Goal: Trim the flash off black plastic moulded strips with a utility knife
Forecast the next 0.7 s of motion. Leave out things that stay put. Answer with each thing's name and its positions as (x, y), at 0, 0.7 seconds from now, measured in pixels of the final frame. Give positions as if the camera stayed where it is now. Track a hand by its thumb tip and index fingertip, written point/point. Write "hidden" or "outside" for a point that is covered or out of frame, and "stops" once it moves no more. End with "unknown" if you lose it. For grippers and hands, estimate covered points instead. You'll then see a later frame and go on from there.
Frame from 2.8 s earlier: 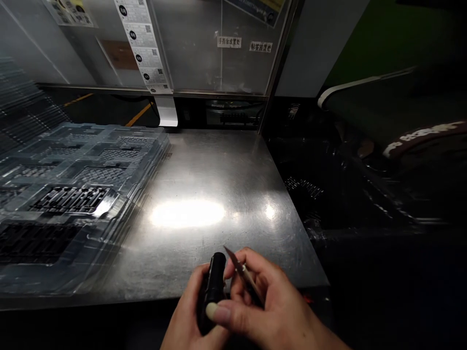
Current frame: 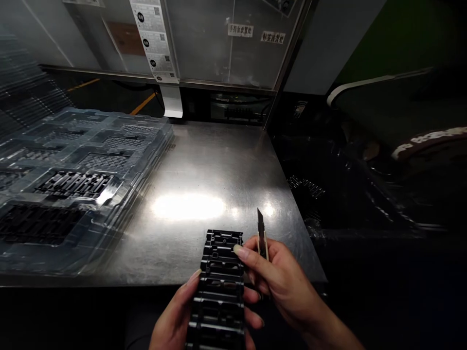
black plastic moulded strip: (219, 290) (217, 271)
utility knife: (262, 248) (274, 245)
left hand: (202, 269)/(255, 289) (227, 287)/(222, 251)
right hand: (238, 245)/(245, 263) (253, 234)/(249, 239)

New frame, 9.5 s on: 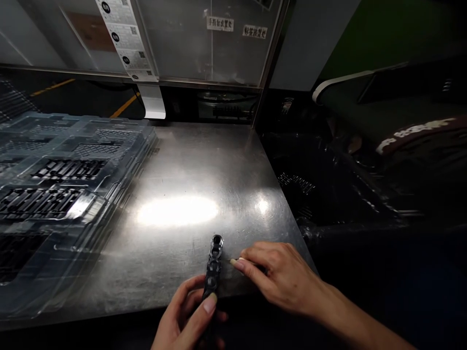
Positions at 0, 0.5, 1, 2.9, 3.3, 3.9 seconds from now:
black plastic moulded strip: hidden hidden hidden (233, 302) (222, 298) (196, 285)
utility knife: (248, 264) (244, 264) (243, 264) (259, 259) (260, 269) (245, 301)
right hand: (239, 262)/(248, 275) (237, 260)/(248, 275) (239, 263)/(248, 278) (235, 242)/(227, 258) (237, 262)/(228, 250) (203, 322)/(211, 332)

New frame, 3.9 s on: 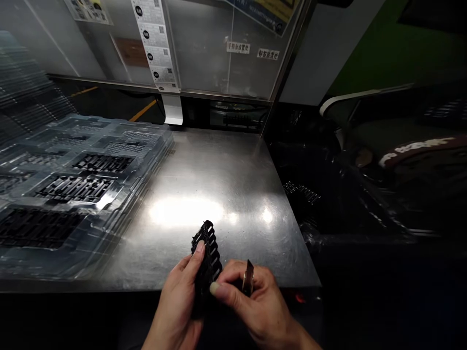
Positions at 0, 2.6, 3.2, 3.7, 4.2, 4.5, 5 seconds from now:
black plastic moulded strip: (207, 264) (219, 302) (216, 278) (207, 268) (199, 258) (201, 254) (200, 252)
utility knife: (248, 279) (265, 251) (274, 253) (272, 244) (254, 234) (248, 224) (242, 218)
left hand: (209, 246)/(211, 253) (220, 302)/(224, 270) (193, 272)/(194, 255) unknown
right hand: (213, 289)/(219, 301) (246, 232)/(246, 246) (245, 265)/(241, 258) (249, 242)/(244, 241) (250, 228)/(251, 246) (241, 219)/(251, 235) (235, 216)/(246, 228)

